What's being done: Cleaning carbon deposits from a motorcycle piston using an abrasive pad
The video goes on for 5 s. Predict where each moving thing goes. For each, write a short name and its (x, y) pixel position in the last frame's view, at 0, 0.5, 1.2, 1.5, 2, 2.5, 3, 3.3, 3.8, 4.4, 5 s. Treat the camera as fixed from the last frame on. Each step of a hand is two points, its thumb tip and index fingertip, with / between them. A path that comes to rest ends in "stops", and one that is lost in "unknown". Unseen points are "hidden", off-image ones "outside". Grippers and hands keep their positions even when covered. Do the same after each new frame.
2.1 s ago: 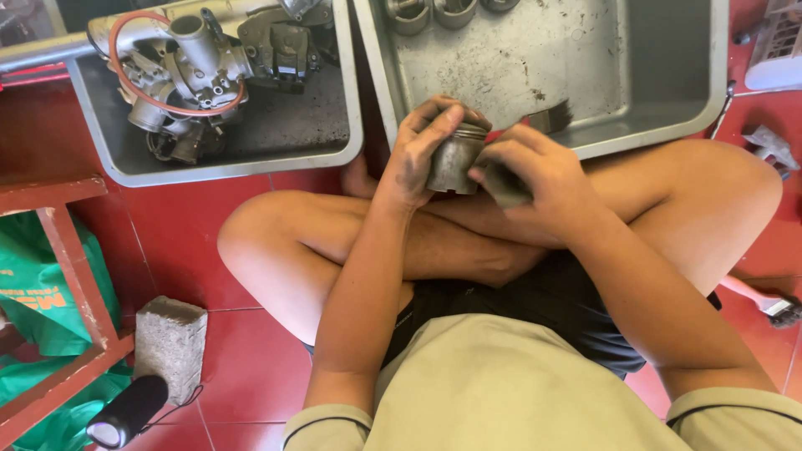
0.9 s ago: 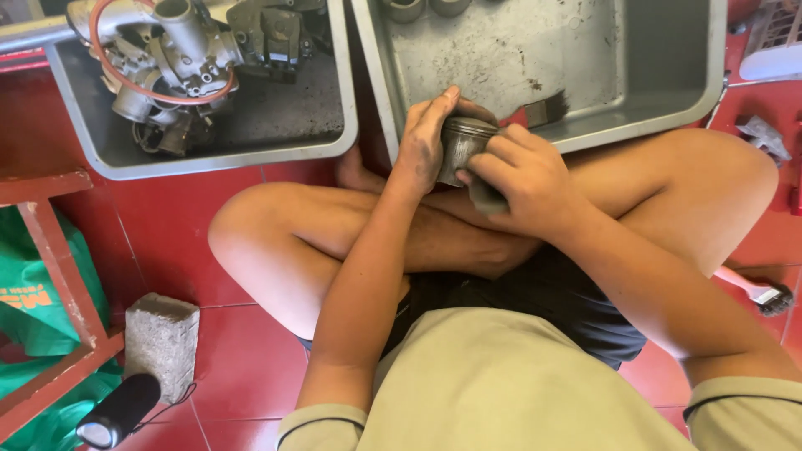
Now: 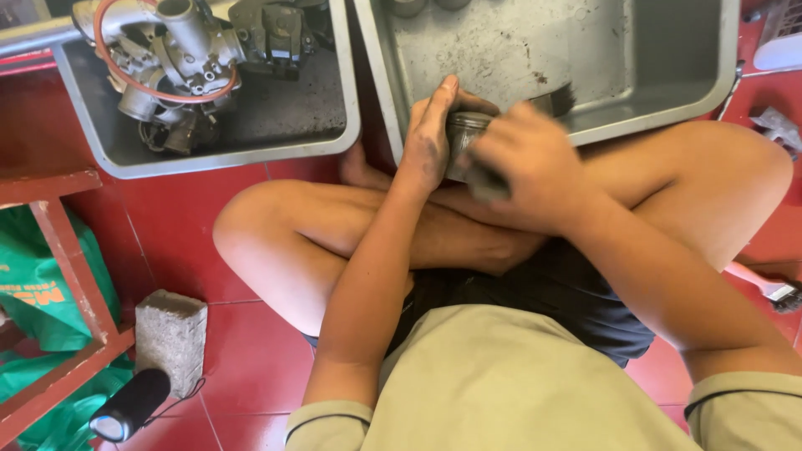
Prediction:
folded gray abrasive pad: (486, 179) (484, 188) (493, 165) (496, 176) (496, 184) (494, 176) (495, 166) (511, 133) (512, 130) (486, 166) (593, 65)
left hand: (447, 82)/(491, 110) (446, 82)/(491, 110) (462, 98)/(500, 109) (474, 110)/(506, 95) (474, 112)/(500, 111) (463, 114)/(494, 113) (448, 83)/(498, 78) (443, 81)/(500, 80) (441, 83)/(501, 79) (440, 88)/(497, 79) (454, 90)/(485, 87)
right hand: (473, 170)/(470, 156) (472, 183)/(470, 166) (473, 187)/(493, 145) (471, 200)/(478, 152) (469, 205)/(477, 163) (475, 173)/(477, 155) (500, 176)/(478, 151) (501, 135)/(503, 113) (507, 132)/(510, 114) (503, 173)/(480, 146) (565, 57)/(576, 53)

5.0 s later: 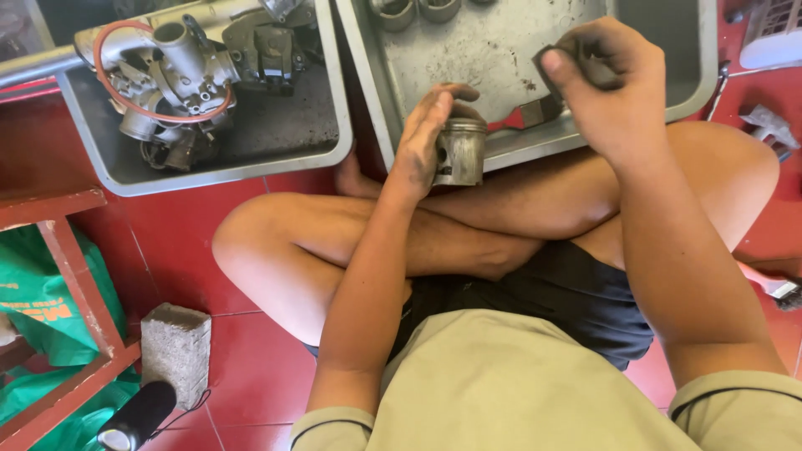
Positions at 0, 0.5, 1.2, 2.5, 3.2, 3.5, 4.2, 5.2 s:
metal motorcycle piston: (460, 152) (455, 132) stops
folded gray abrasive pad: (579, 68) (523, 126) (502, 134) (484, 145) (487, 128) (471, 155) (489, 130) (491, 114)
left hand: (444, 97)/(476, 92) (444, 103)/(473, 90) (421, 91)/(479, 99) (417, 87)/(474, 101) (416, 85)/(474, 99) (414, 90)/(474, 102) (418, 89)/(476, 101) (409, 88)/(470, 100)
right hand: (551, 61)/(561, 57) (494, 135)/(503, 124) (493, 150)/(503, 130) (477, 156)/(493, 148) (488, 135)/(500, 135) (484, 163)/(490, 154) (493, 134)/(505, 129) (487, 110)/(509, 120)

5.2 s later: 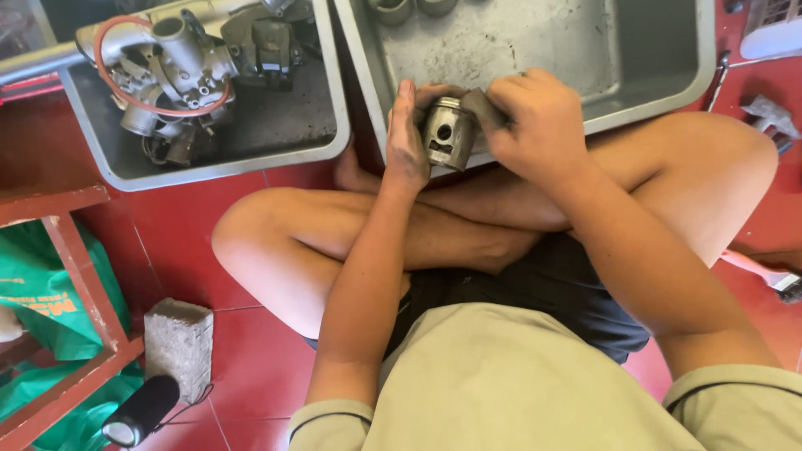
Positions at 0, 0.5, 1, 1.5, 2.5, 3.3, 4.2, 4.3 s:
metal motorcycle piston: (450, 134) (443, 131) (438, 123) (439, 123) (428, 119) (424, 121) (450, 136) (449, 133)
folded gray abrasive pad: (484, 110) (484, 112) (478, 131) (485, 128) (474, 120) (459, 140) (488, 128) (467, 157)
left hand: (401, 85)/(463, 97) (383, 83)/(454, 91) (371, 80)/(432, 79) (370, 82)/(442, 79) (357, 86)/(430, 75) (354, 85)/(428, 76) (409, 87)/(469, 98) (409, 82)/(471, 95)
right hand: (480, 106)/(502, 116) (479, 117)/(495, 120) (465, 125)/(476, 131) (469, 122)/(482, 128) (460, 110)/(476, 125) (443, 132)/(458, 138) (487, 141)/(501, 132) (479, 174)/(471, 143)

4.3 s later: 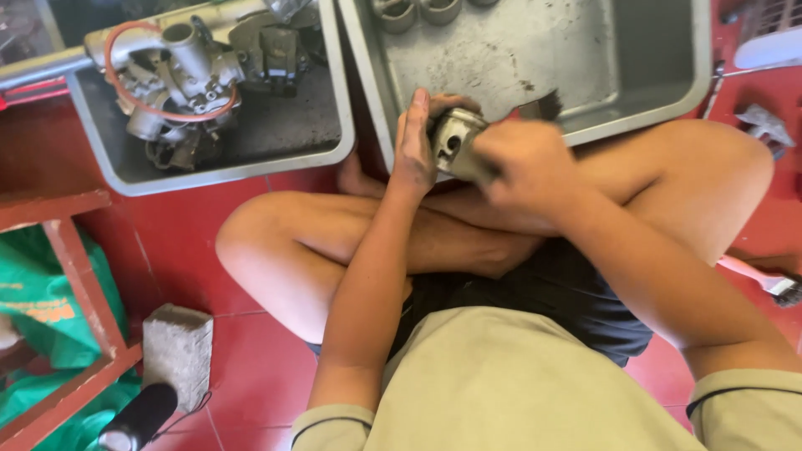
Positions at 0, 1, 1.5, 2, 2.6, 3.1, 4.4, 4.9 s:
folded gray abrasive pad: (472, 164) (474, 169) (472, 174) (474, 183) (491, 153) (518, 136) (502, 135) (505, 133)
left hand: (417, 90)/(478, 104) (427, 94)/(484, 113) (428, 90)/(483, 112) (432, 93)/(485, 115) (441, 96)/(489, 112) (451, 134)/(460, 75) (429, 89)/(486, 110) (429, 90)/(485, 111)
right hand: (484, 182)/(476, 151) (485, 181)/(487, 156) (481, 177)/(488, 160) (486, 191)/(494, 175) (511, 163)/(507, 143) (497, 128)/(509, 116) (490, 140)/(496, 137) (501, 137)/(505, 136)

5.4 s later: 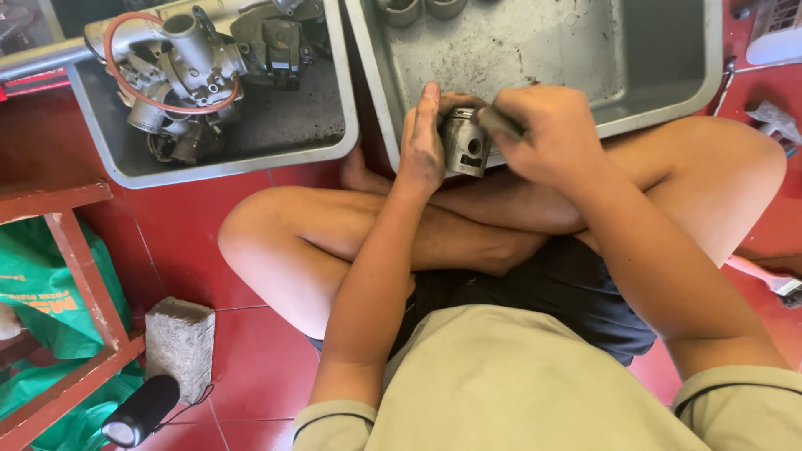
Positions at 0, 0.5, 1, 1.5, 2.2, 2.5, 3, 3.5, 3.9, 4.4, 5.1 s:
folded gray abrasive pad: (500, 124) (495, 117) (491, 125) (490, 119) (482, 133) (505, 111) (505, 116) (511, 146) (483, 193) (487, 174) (501, 147)
left hand: (431, 88)/(488, 103) (436, 88)/(484, 104) (426, 90)/(483, 106) (427, 89)/(479, 106) (426, 86)/(484, 105) (422, 84)/(480, 101) (426, 83)/(480, 93) (461, 93)/(472, 107) (464, 100)/(481, 110) (450, 109)/(481, 113) (423, 80)/(485, 115)
right hand: (494, 132)/(506, 133) (492, 124)/(519, 124) (484, 130)/(506, 131) (478, 116)/(505, 127) (467, 139)/(487, 137) (486, 106)/(515, 121) (480, 119)/(502, 128) (485, 136)/(502, 149) (464, 204)/(483, 186) (466, 153)/(490, 167) (479, 132)/(504, 143)

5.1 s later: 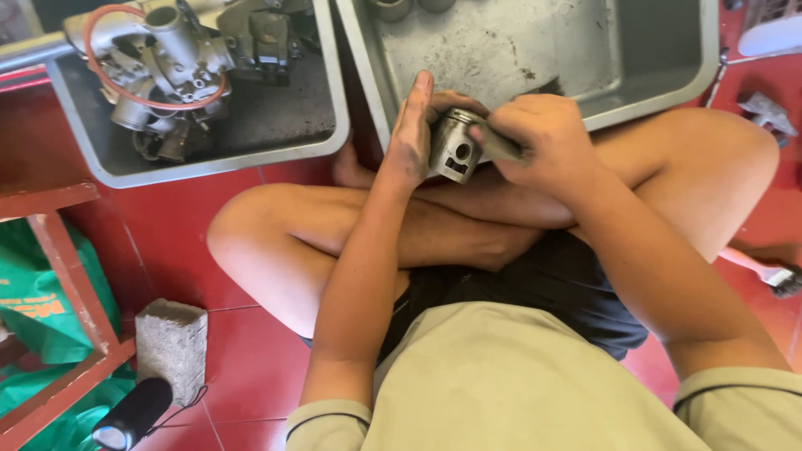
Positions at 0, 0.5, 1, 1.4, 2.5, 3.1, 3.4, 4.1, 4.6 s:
metal motorcycle piston: (456, 147) (457, 146) (451, 151) (461, 152) (447, 148) stops
folded gray abrasive pad: (499, 144) (507, 147) (509, 160) (507, 152) (506, 166) (487, 191) (490, 191) (484, 192) (484, 164)
left hand: (419, 76)/(483, 111) (417, 79)/(483, 112) (402, 79)/(471, 112) (413, 84)/(482, 111) (376, 83)/(462, 99) (478, 163)/(393, 65) (380, 81)/(458, 97) (377, 87)/(453, 100) (386, 83)/(457, 100)
right hand: (476, 129)/(502, 141) (484, 129)/(503, 137) (480, 141)/(500, 146) (480, 132)/(511, 146) (477, 161)/(503, 153) (488, 182)/(480, 169) (472, 170)/(486, 176) (444, 171)/(480, 178) (460, 145)/(492, 159)

